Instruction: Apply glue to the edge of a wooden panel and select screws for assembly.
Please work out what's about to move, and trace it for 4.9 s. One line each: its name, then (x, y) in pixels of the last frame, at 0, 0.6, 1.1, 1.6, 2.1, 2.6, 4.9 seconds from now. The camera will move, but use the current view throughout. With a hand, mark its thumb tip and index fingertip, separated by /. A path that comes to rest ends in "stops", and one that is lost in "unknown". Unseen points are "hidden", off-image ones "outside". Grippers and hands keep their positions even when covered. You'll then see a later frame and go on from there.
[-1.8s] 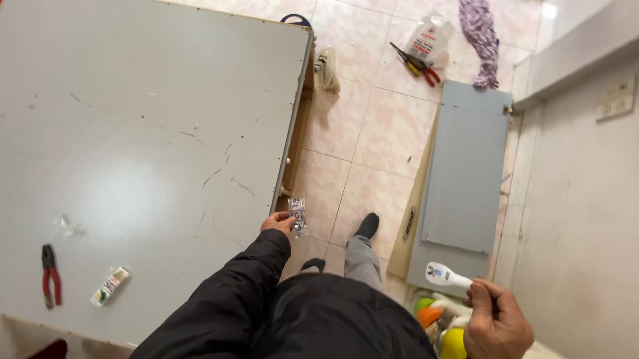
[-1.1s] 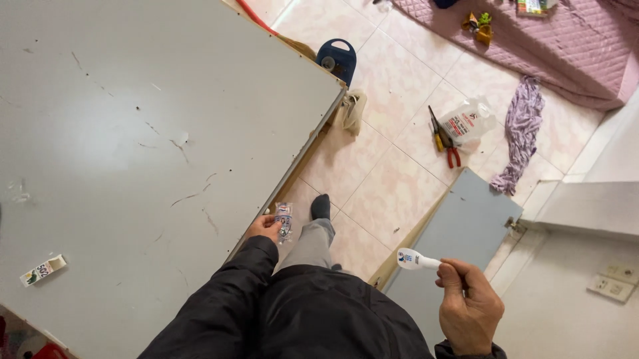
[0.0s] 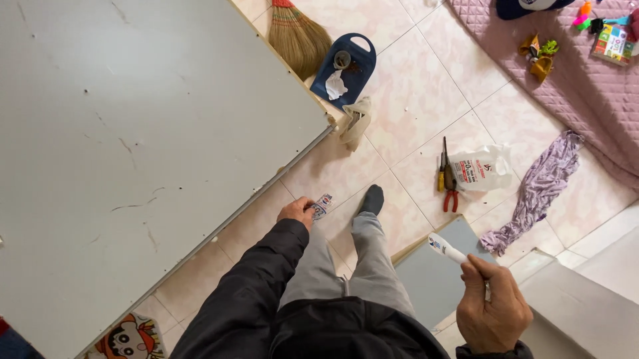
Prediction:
small white glue bottle: (441, 246) (417, 197) (388, 174) (383, 168) (371, 172) (372, 177) (356, 185)
printed clear plastic wrapper: (321, 207) (333, 201) (335, 198) (320, 214) (324, 216) stops
white pointed glue cap: (460, 258) (430, 202) (398, 177) (389, 168) (377, 170) (378, 176) (364, 183)
left hand: (311, 211)/(312, 206) (324, 204)/(325, 202) (324, 200)/(326, 198) (311, 214)/(313, 212) (315, 218)/(314, 212) (345, 222)/(342, 213) (342, 170)/(341, 153)
right hand: (467, 264)/(474, 261) (437, 207)/(440, 204) (402, 178)/(404, 177) (393, 166)/(395, 166) (381, 168)/(382, 168) (382, 175)/(384, 172) (370, 181)/(370, 182)

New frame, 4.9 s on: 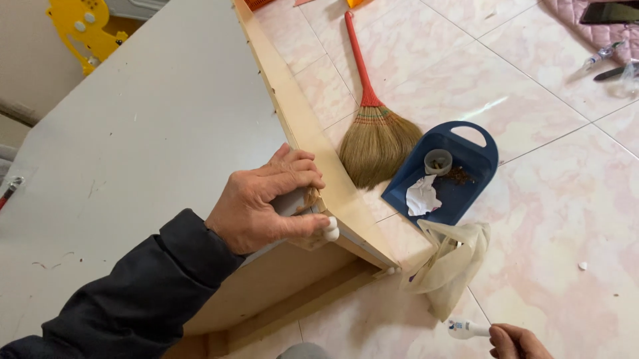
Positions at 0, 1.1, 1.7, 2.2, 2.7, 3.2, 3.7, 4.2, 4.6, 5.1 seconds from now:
small white glue bottle: (462, 329) (465, 325) (479, 320) (516, 317) (527, 310) (530, 307) (532, 304) (517, 318) stops
white pointed glue cap: (483, 331) (485, 327) (497, 323) hidden hidden hidden hidden (525, 315) stops
left hand: (321, 232)/(320, 189) (333, 235)/(333, 193) (324, 234)/(323, 194) (327, 232)/(324, 195) (325, 227)/(321, 194) (326, 230)/(321, 197) (326, 221)/(318, 191) (289, 157)/(306, 153) (296, 152)/(295, 152) (299, 155)/(299, 154)
right hand: (497, 331)/(498, 333) (500, 326)/(500, 328) (511, 327)/(514, 325) (534, 310)/(541, 311) (520, 308)/(530, 302) (517, 306)/(533, 297) (518, 306)/(541, 295) (562, 335)/(578, 323) (277, 260)/(334, 202) (296, 244)/(335, 207)

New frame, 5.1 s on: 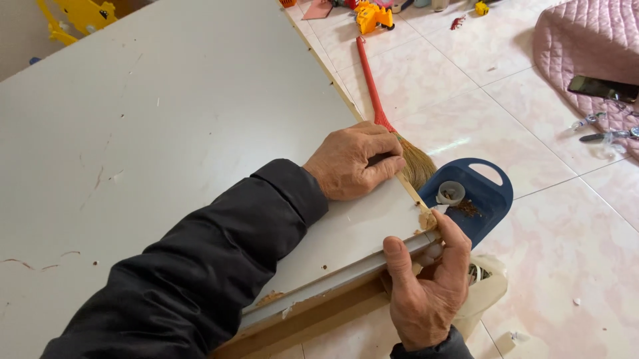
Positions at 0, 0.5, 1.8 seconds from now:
left hand: (400, 161)/(395, 160) (393, 165)/(390, 164) (393, 176)/(390, 175)
right hand: (390, 243)/(433, 214) (382, 247)/(427, 218) (408, 236)/(411, 211)

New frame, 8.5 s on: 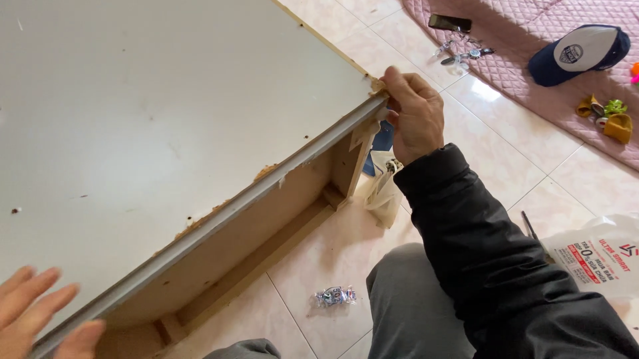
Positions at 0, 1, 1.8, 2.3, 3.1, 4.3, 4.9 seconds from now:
small white glue bottle: hidden hidden hidden hidden (410, 214) (423, 213) (394, 234)
white pointed glue cap: hidden hidden hidden hidden (414, 209) (423, 201) (401, 223)
left hand: (95, 324)/(69, 294) (297, 176)/(282, 154) (351, 126)/(345, 93) (355, 127)/(360, 92) (349, 115)/(367, 91) (420, 191)/(413, 165) (398, 245)/(399, 226)
right hand: (392, 73)/(384, 81) (382, 107)/(373, 73) (368, 109)/(359, 98) (367, 131)/(364, 97) (395, 280)/(394, 287) (414, 229)/(414, 226) (411, 251)/(407, 208)

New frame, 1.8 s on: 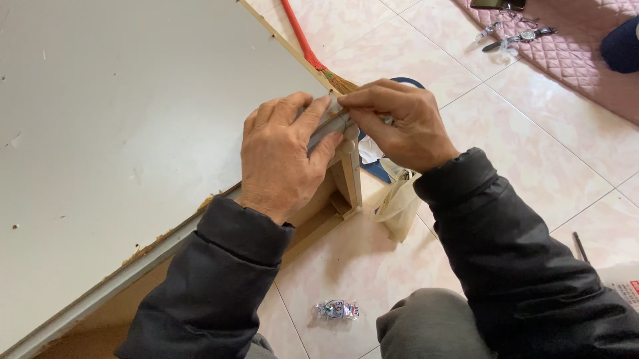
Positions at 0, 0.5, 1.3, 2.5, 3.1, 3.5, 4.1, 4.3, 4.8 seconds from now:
small white glue bottle: hidden hidden (434, 217) (425, 224) (363, 254) (367, 268) (369, 290) (372, 284) (372, 284)
white pointed glue cap: hidden hidden (439, 212) (426, 212) (372, 242) (391, 252) (394, 264) stops
left hand: (336, 133)/(327, 98) (339, 134)/(341, 98) (337, 121)/(353, 94) (399, 207)/(392, 179) (379, 263)/(382, 241) (377, 281)/(375, 255) (379, 279)/(400, 276) stops
right hand: (354, 115)/(342, 103) (355, 137)/(348, 102) (411, 288)/(411, 294) (420, 240)/(420, 237) (396, 269)/(396, 221) (401, 249)/(419, 256) (415, 273)/(401, 261) (411, 256)/(416, 261) (417, 266)/(409, 259)

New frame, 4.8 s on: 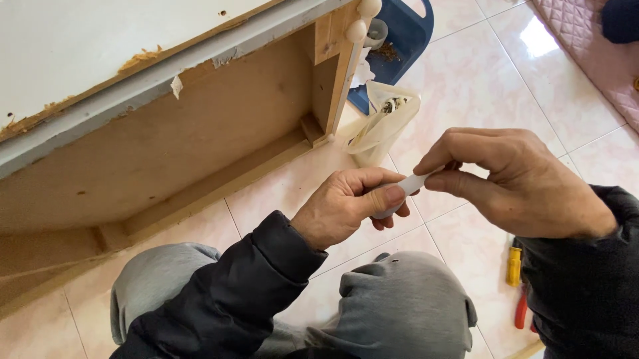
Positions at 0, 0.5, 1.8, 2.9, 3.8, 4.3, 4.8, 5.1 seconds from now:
small white glue bottle: (395, 196) (396, 194) (397, 198) (395, 186) (398, 175) (399, 169) (391, 169) (392, 171)
white pointed glue cap: (418, 181) (428, 170) (420, 183) (417, 177) hidden hidden hidden hidden
left hand: (397, 193)/(411, 195) (397, 191)/(412, 193) (398, 194)/(411, 195) (396, 184)/(407, 192) (403, 189)/(406, 207) (392, 182)/(403, 163) (378, 177)/(387, 156) (377, 184)/(385, 166)
right hand: (435, 188)/(428, 180) (426, 182)/(423, 174) (434, 190)/(423, 184) (399, 197)/(397, 179) (409, 193)/(411, 191) (420, 202)/(422, 198) (416, 207)/(417, 202) (425, 210)/(446, 197)

